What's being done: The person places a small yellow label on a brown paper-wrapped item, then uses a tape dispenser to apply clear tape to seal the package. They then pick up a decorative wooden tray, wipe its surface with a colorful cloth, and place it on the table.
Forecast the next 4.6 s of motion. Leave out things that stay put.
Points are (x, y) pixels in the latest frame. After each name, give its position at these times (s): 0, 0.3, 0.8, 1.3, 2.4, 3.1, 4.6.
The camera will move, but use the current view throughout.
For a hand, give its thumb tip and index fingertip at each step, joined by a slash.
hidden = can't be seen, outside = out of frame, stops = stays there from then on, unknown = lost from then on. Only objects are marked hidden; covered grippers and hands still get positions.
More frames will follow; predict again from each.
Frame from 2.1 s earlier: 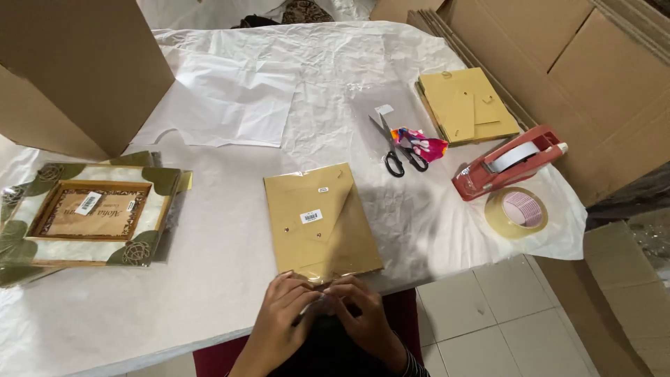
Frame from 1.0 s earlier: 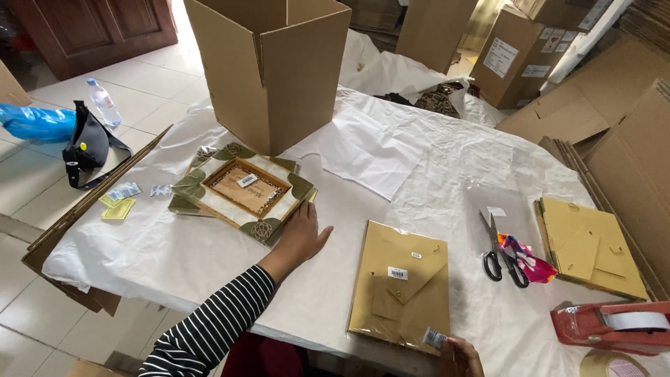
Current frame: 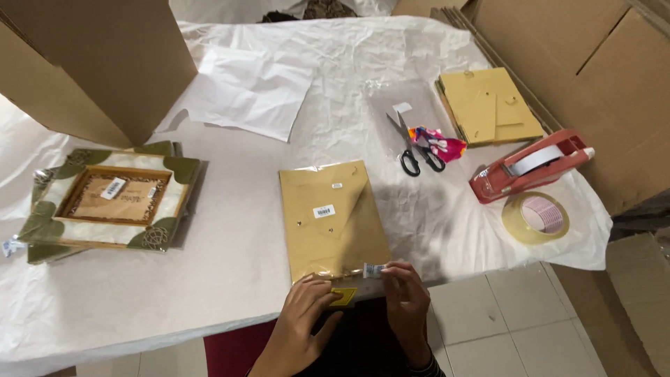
small yellow label: (342, 296) (345, 298) (361, 294) (377, 293) (346, 331) (341, 324) (341, 312)
small white and blue silica gel packet: (374, 271) (359, 281) (374, 280) (391, 277) (337, 283) (333, 269) (324, 253)
left hand: (343, 314)/(339, 297) (345, 310)/(344, 297) (336, 298)/(334, 275) (325, 286)/(324, 273) (338, 295)/(329, 273) (330, 281)/(325, 277) (316, 287)/(319, 272)
right hand: (386, 274)/(383, 275) (361, 295)/(364, 281) (371, 290)/(373, 284) (385, 290)/(392, 280) (347, 321)/(349, 279) (347, 317)/(350, 289) (353, 311)/(355, 313)

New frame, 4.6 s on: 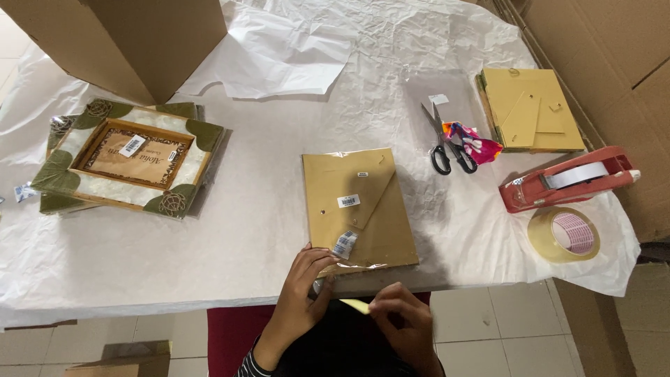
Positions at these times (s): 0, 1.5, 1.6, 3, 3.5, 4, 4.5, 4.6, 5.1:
plastic-wrapped picture frame with tan backing: (358, 210) (360, 211) (361, 210) (360, 209) (359, 210) (358, 209) (357, 212) (353, 212) (341, 215)
small yellow label: (357, 306) (350, 296) (349, 298) (345, 273) (335, 268) (332, 265) (337, 267) stops
right hand: (369, 307)/(372, 309) (360, 305)/(359, 303) (362, 304)/(358, 306) (350, 288)/(346, 281) (338, 280)/(336, 270) (338, 280)/(336, 265) (350, 302)/(354, 287) (359, 252)/(362, 251) (317, 98)/(314, 103)

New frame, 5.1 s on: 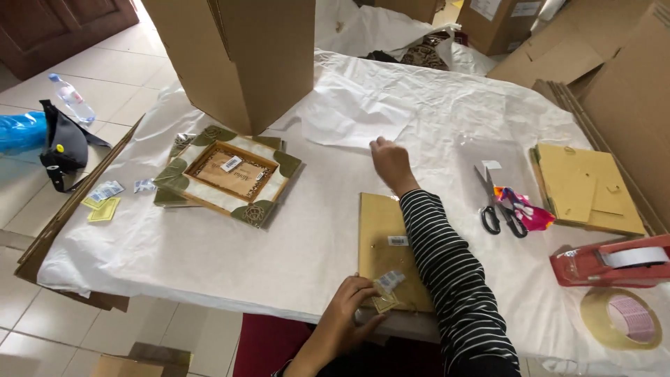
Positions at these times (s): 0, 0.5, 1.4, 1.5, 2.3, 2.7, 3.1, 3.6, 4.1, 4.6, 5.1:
plastic-wrapped picture frame with tan backing: (396, 251) (397, 252) (401, 250) (402, 251) (406, 252) (408, 254) (403, 255) (396, 256) (400, 256) (408, 254) (411, 254)
small yellow label: (384, 301) (382, 296) (377, 283) (376, 283) (375, 278) (377, 283) (375, 283) (371, 283) (373, 283) (375, 281) (379, 283)
white paper sheet: (354, 115) (345, 107) (357, 120) (359, 124) (359, 129) (359, 129) (359, 129) (353, 121) (359, 119) (360, 125) (360, 125)
left hand: (387, 315)/(379, 291) (385, 311)/(378, 295) (379, 301)/(380, 297) (376, 300)/(379, 297) (373, 308)/(384, 295) (374, 311)/(384, 299) (381, 314)/(384, 303) (375, 313)/(380, 301) (380, 313)/(383, 300) (384, 316)/(386, 300) (389, 316)/(394, 303)
right hand: (381, 150)/(378, 154) (375, 121)/(374, 120) (365, 171)/(370, 149) (371, 178)/(374, 155) (422, 229)/(423, 210) (422, 260)/(421, 237) (354, 183)/(359, 142) (376, 159)/(368, 150) (384, 158)/(382, 157) (442, 250)/(442, 228) (445, 258)/(449, 241)

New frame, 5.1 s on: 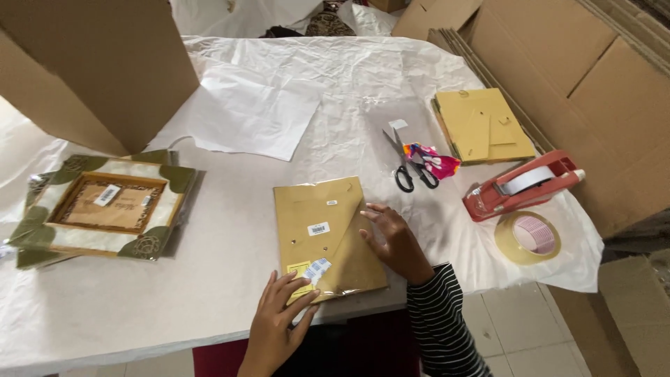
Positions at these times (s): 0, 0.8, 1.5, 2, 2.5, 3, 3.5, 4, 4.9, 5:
left hand: (317, 308)/(318, 294) (306, 311)/(313, 295) (313, 307)/(318, 296) (318, 305)/(312, 296) (314, 302)/(305, 294) (304, 316)/(308, 305) (316, 314)/(311, 304) (316, 319)/(315, 304) (321, 317)/(315, 309) (316, 314)/(314, 309)
right hand: (362, 232)/(362, 214) (304, 187)/(301, 176) (344, 300)/(345, 285) (347, 302)/(343, 288) (346, 293)/(347, 285) (352, 311)/(352, 309) (336, 312)/(343, 298) (344, 305)/(343, 298) stops

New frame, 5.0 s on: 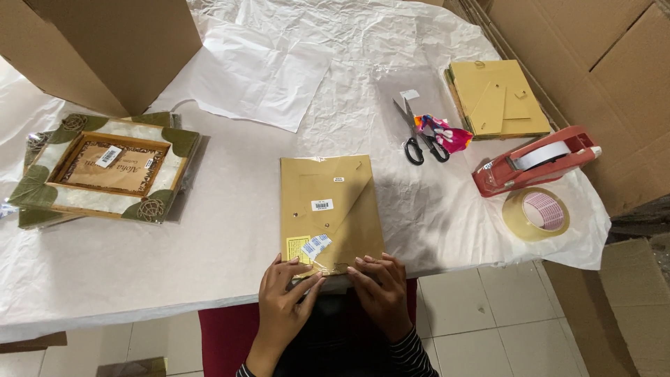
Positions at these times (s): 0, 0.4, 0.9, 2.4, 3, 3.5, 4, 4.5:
plastic-wrapped picture frame with tan backing: (331, 214) (330, 214) (331, 217) (329, 218) (329, 218) (332, 220) (337, 240) (334, 207)
left hand: (321, 282)/(320, 277) (316, 279)/(319, 272) (316, 286)/(316, 278) (294, 294)/(303, 285) (307, 288)/(305, 286) (312, 287)/(310, 286) (313, 265)/(296, 264) (297, 210)/(288, 219)
right hand: (351, 275)/(350, 271) (355, 273)/(353, 275) (355, 279)/(356, 281) (365, 283)/(362, 282) (360, 283)/(360, 281) (373, 277)/(375, 278) (380, 247)/(386, 243) (374, 203)/(377, 202)

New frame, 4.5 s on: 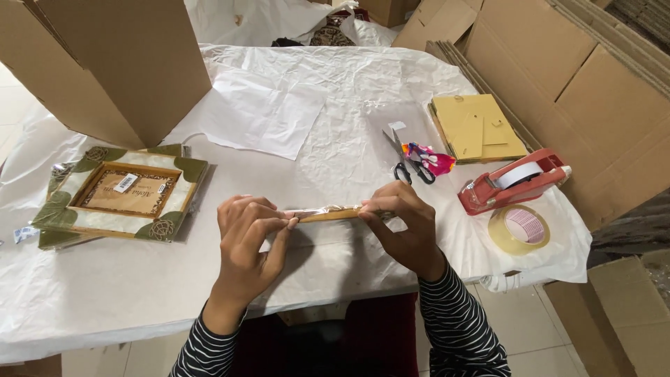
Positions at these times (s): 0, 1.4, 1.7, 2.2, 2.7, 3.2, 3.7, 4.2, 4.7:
plastic-wrapped picture frame with tan backing: (327, 215) (321, 208) (324, 199) (321, 190) (319, 191) stops
left hand: (294, 218)/(287, 225) (334, 237)/(331, 204) (335, 225)/(332, 192) (338, 212)/(332, 186) stops
right hand: (361, 211)/(363, 210) (362, 195)/(374, 203) (412, 191)/(423, 176) (505, 194)/(507, 198) (498, 180)/(490, 187) (501, 175)/(491, 175) (487, 181)/(481, 182) (484, 180)/(475, 188) (480, 183)/(469, 187)

